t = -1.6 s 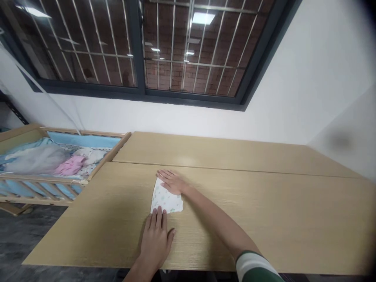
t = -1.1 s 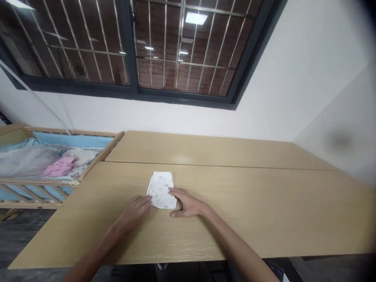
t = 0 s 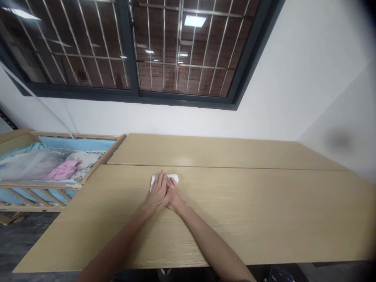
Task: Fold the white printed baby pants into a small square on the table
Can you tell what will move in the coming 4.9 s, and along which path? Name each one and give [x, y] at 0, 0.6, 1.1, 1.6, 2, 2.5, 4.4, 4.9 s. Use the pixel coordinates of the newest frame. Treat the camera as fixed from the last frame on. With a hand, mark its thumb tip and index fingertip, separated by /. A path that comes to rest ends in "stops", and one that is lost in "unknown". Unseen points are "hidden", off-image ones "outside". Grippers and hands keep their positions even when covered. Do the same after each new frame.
white printed baby pants: [165, 183] [164, 184] [164, 182] [166, 190] [164, 186] [164, 186] hidden hidden
left hand: [169, 187]/[166, 173] [157, 193]/[158, 183] [156, 187]/[160, 183] [159, 193]/[158, 186] [177, 214]/[169, 205] [174, 213]/[167, 199] unknown
right hand: [158, 195]/[157, 178] [171, 193]/[171, 179] [173, 186]/[169, 178] [164, 179]/[166, 170] [151, 204]/[142, 193] [164, 180]/[159, 173] unknown

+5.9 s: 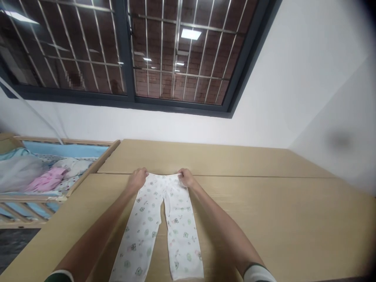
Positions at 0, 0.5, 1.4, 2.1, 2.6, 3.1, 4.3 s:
white printed baby pants: [159, 205] [156, 209] [151, 218] [139, 223] [138, 216] [138, 216] [153, 242]
left hand: [150, 173]/[147, 173] [190, 224]/[184, 222] [176, 255]/[171, 274] [120, 263]/[117, 261] unknown

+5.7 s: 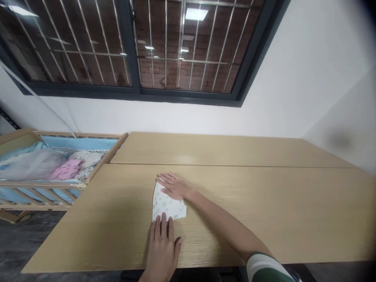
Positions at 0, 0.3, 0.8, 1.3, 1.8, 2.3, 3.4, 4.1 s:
white printed baby pants: [168, 203] [168, 203] [169, 194] [167, 186] [167, 182] [166, 186] [171, 192] [171, 186]
left hand: [175, 234]/[172, 217] [164, 226]/[167, 218] [156, 201]/[159, 203] [159, 185]/[155, 176] [171, 186]/[167, 173] [164, 199]/[161, 184] unknown
right hand: [161, 190]/[156, 179] [166, 191]/[162, 182] [181, 207]/[174, 199] [177, 181]/[178, 183] [166, 192]/[163, 176] [173, 200]/[171, 181] [170, 180]/[172, 170] [166, 201]/[157, 193]

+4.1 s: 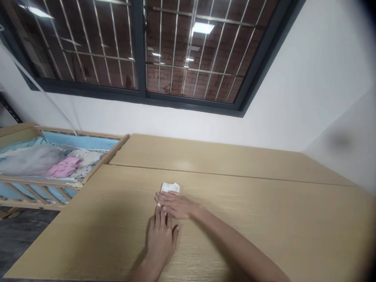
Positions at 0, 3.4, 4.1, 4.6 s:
white printed baby pants: [169, 192] [135, 230] [170, 202] [177, 205]
left hand: [174, 224]/[168, 210] [111, 187]/[107, 190] [161, 170]/[159, 170] [182, 189]/[181, 188]
right hand: [163, 208]/[154, 199] [183, 201]/[179, 196] [191, 173]/[190, 173] [191, 171]/[191, 171]

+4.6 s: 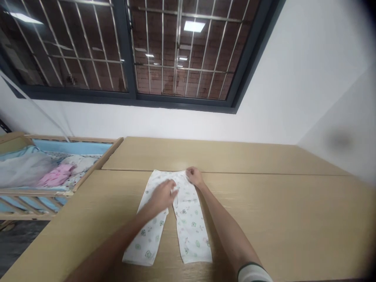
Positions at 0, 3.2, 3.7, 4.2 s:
white printed baby pants: [173, 207] [159, 213] stops
right hand: [187, 171]/[187, 171] [158, 180]/[153, 172] unknown

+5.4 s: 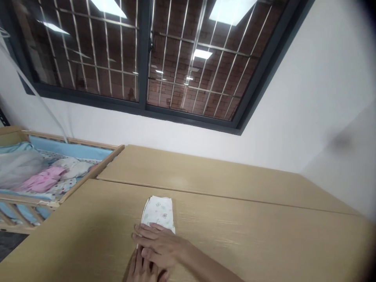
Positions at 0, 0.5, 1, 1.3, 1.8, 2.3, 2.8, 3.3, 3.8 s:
white printed baby pants: [158, 218] [158, 218] [158, 226] [162, 233] [162, 219] [161, 213] [161, 219] [164, 213] [164, 228]
left hand: [157, 265]/[154, 252] [153, 257]/[158, 242] [140, 242]/[149, 242] [145, 246]/[148, 238] [150, 211]/[149, 214] [164, 214]/[158, 197] [160, 226]/[155, 206] [154, 210]/[155, 206] [157, 226]/[159, 213]
right hand: [142, 252]/[133, 235] [152, 212]/[147, 200] [164, 263]/[162, 231] [177, 245]/[167, 238] [174, 211]/[174, 210] [162, 216]/[160, 200] [169, 221]/[168, 203] [170, 208]/[169, 203] [168, 202]/[173, 194]

